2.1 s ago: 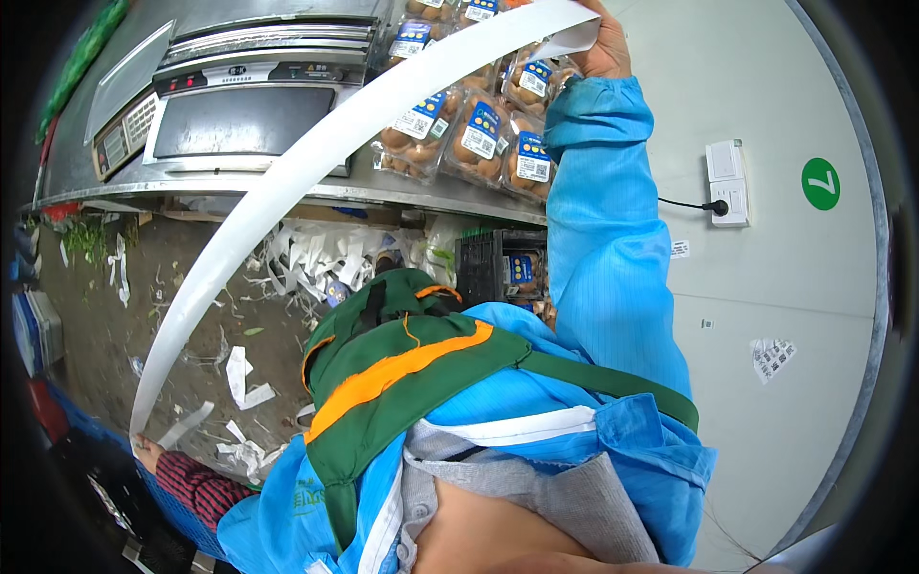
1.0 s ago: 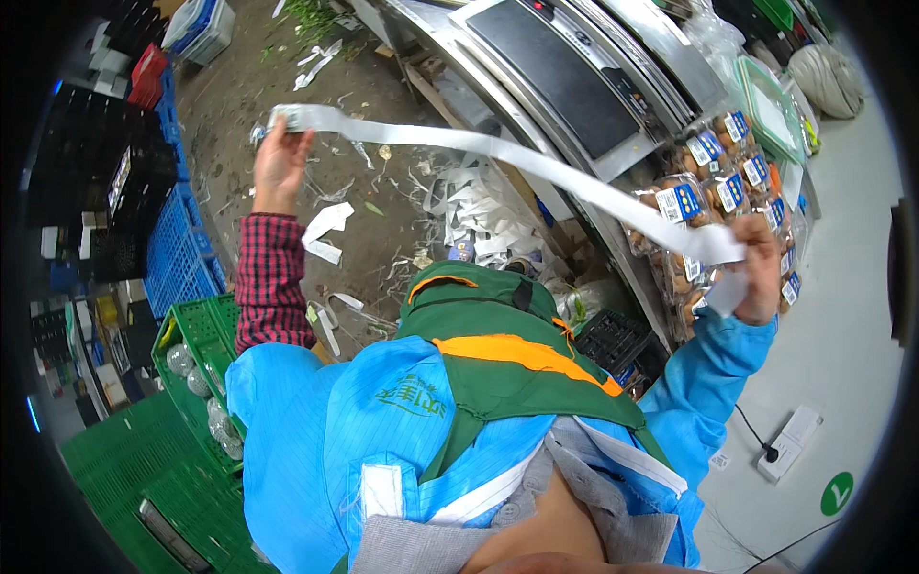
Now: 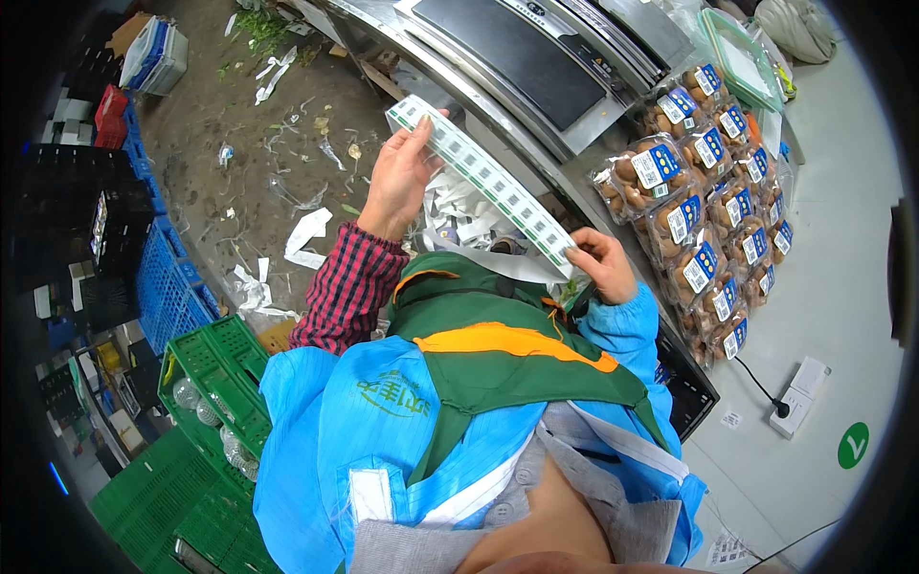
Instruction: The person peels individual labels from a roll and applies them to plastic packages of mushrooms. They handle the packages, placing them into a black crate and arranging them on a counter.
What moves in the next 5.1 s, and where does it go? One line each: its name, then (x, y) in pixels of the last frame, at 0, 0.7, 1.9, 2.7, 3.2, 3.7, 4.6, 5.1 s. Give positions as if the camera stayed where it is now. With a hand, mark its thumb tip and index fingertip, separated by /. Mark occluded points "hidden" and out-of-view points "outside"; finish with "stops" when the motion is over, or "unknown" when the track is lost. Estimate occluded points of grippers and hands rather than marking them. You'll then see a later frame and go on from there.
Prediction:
long white strip of green QR labels: (485, 178) (493, 187) (544, 175) (513, 178) (520, 189) (500, 183) (504, 194) (509, 194)
left hand: (425, 121)/(443, 116) (427, 97)/(431, 94) (528, 197)/(534, 203) (493, 165)/(499, 176) (510, 207)/(505, 216) (479, 157)/(474, 165) (490, 179)/(479, 189) (488, 184)/(488, 200)
right hand: (567, 252)/(563, 249) (599, 293)/(598, 291) (562, 167)/(554, 164) (524, 192)/(516, 189) (528, 173)/(518, 174) (516, 192)/(508, 191) (518, 186)/(509, 194) (516, 182)/(509, 180)

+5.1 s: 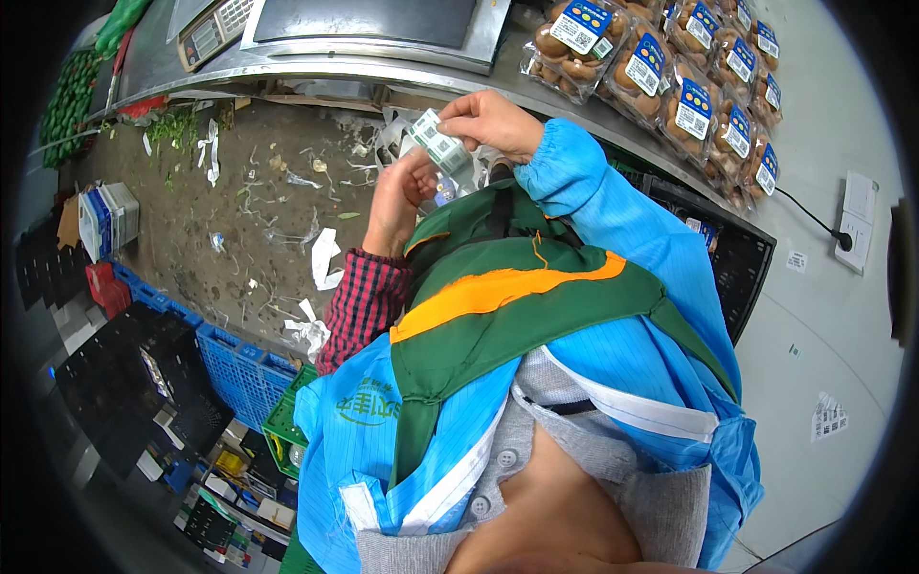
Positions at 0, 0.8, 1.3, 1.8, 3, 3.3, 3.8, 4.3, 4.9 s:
long white strip of green QR labels: (441, 145) (432, 153) (436, 150) (425, 120) (421, 126) (414, 146) (418, 112) (416, 104) (369, 84)
left hand: (414, 149)/(424, 164) (397, 143)/(395, 159) (407, 145)/(417, 149) (434, 153)/(437, 147) (426, 136)/(422, 123) (439, 147)/(449, 141) (428, 127)/(458, 140) (428, 146)/(458, 139) (408, 162)/(424, 154)
right hand: (439, 130)/(434, 130) (442, 145)/(440, 149) (438, 137)/(432, 135) (447, 133)/(436, 103) (441, 122)/(436, 116) (432, 132)/(430, 126) (426, 104)/(421, 103) (403, 69)/(402, 66) (310, 29)/(311, 29)

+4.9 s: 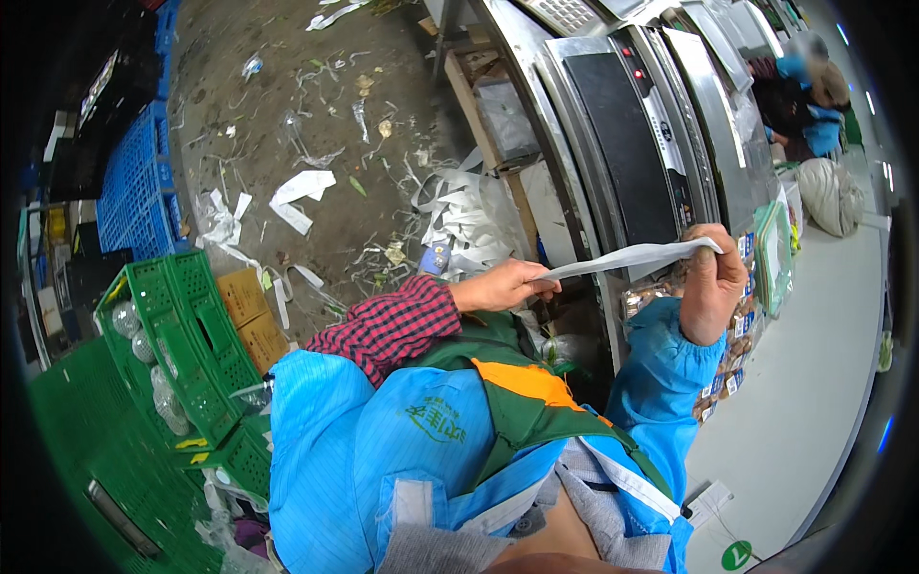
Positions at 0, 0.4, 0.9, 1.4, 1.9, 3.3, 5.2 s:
long white strip of green QR labels: (629, 257) (662, 295) (661, 299) (560, 221) (508, 165) (493, 113) (649, 106)
left hand: (547, 287)/(557, 291) (551, 303)/(551, 306) (508, 293)/(514, 262) (468, 139)/(466, 137) (495, 80)/(493, 82) (439, 24)/(439, 27) (683, 109)/(676, 130)
right hand: (697, 245)/(694, 242) (770, 313)/(766, 299) (759, 298)/(749, 297) (623, 249)/(620, 251) (553, 181)/(550, 184) (543, 136)/(538, 132) unknown

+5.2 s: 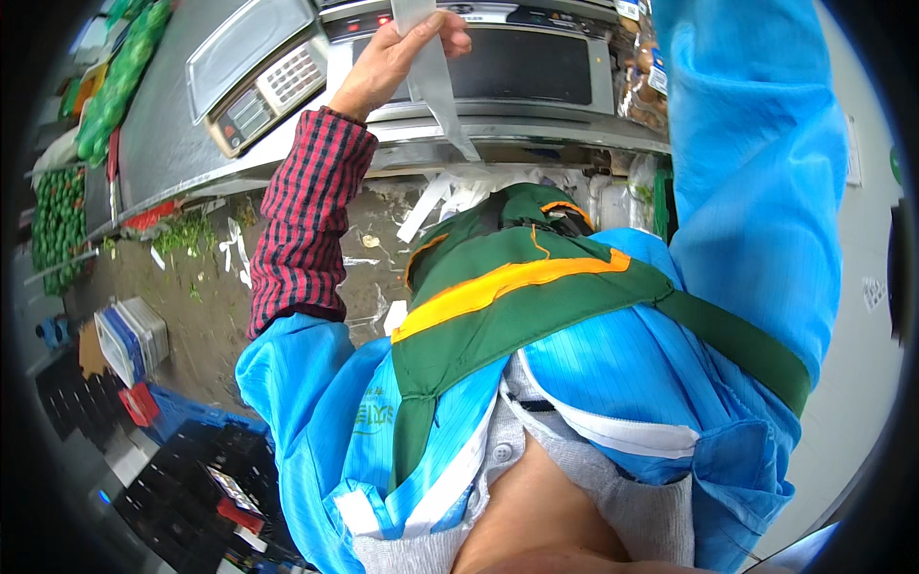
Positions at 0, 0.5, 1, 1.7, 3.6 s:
long white strip of green QR labels: (427, 57) (353, 71) (281, 21) outside outside
left hand: (439, 19)/(463, 27) (335, 22)/(372, 17) (307, 49)/(337, 30) (327, 53)/(373, 35) outside

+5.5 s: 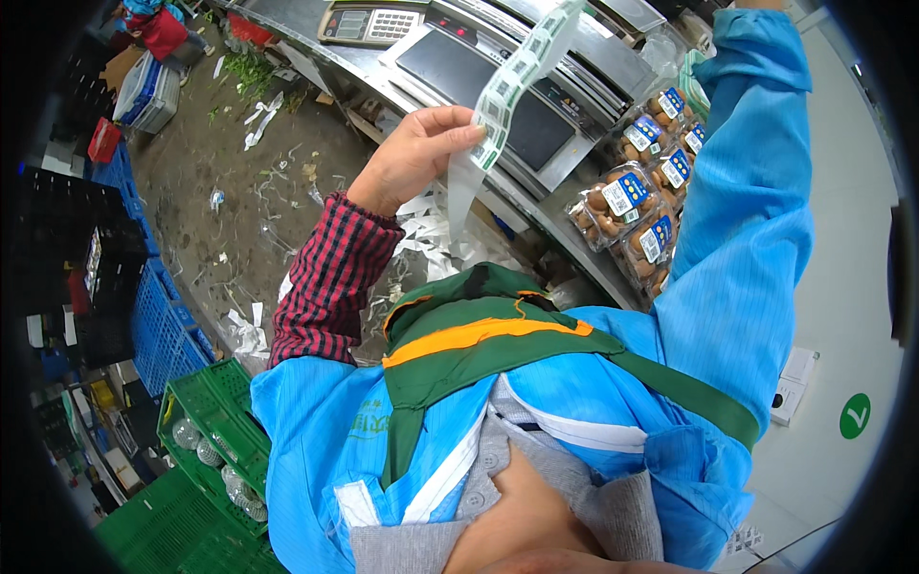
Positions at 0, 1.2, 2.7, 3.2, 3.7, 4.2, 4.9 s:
long white strip of green QR labels: (503, 93) (374, 169) (400, 160) (396, 161) (396, 158) (382, 139) (512, 227)
left hand: (477, 131)/(489, 129) (341, 133)/(347, 117) (424, 179)/(444, 190) (415, 185)/(434, 193) (407, 189)/(429, 195) (372, 195)/(388, 186) (379, 167)/(407, 150)

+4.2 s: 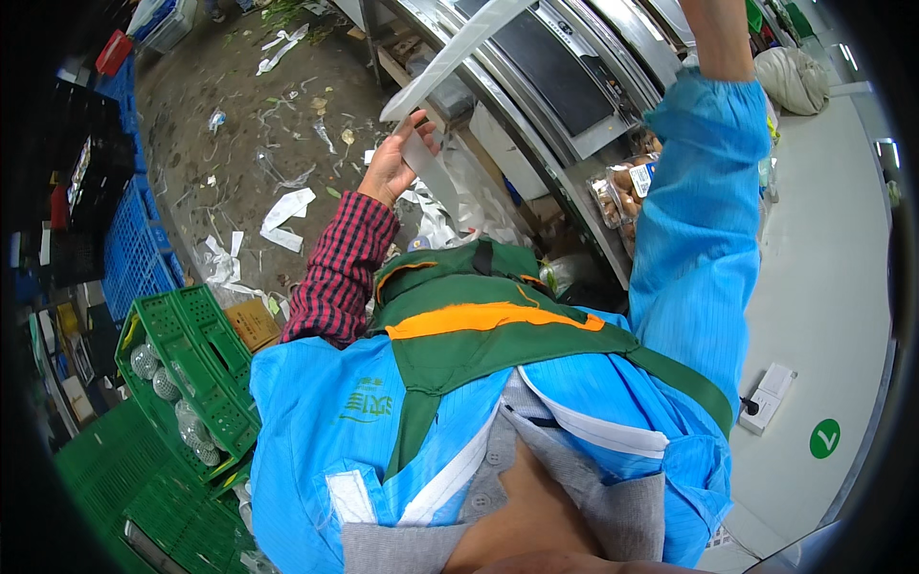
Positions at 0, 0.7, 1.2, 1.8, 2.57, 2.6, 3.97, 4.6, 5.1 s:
long white strip of green QR labels: (452, 55) (573, 164) (484, 152) (500, 148) (498, 152) (498, 152) (528, 142) (510, 137) (520, 149)
left hand: (408, 118)/(425, 114) (425, 90)/(457, 82) (483, 100)/(518, 96) (489, 137)/(504, 136) (487, 152)/(496, 153) (486, 147)/(495, 149) (519, 146)/(523, 148) (495, 105)/(499, 110) (509, 151)/(511, 155)
right hand: outside (728, 182)/(729, 197) (579, 148)/(570, 131) (524, 122)/(520, 120) (520, 117)/(517, 118) (520, 118)/(514, 120) (544, 115)/(535, 114) (524, 143)/(516, 139) (532, 129)/(524, 127)

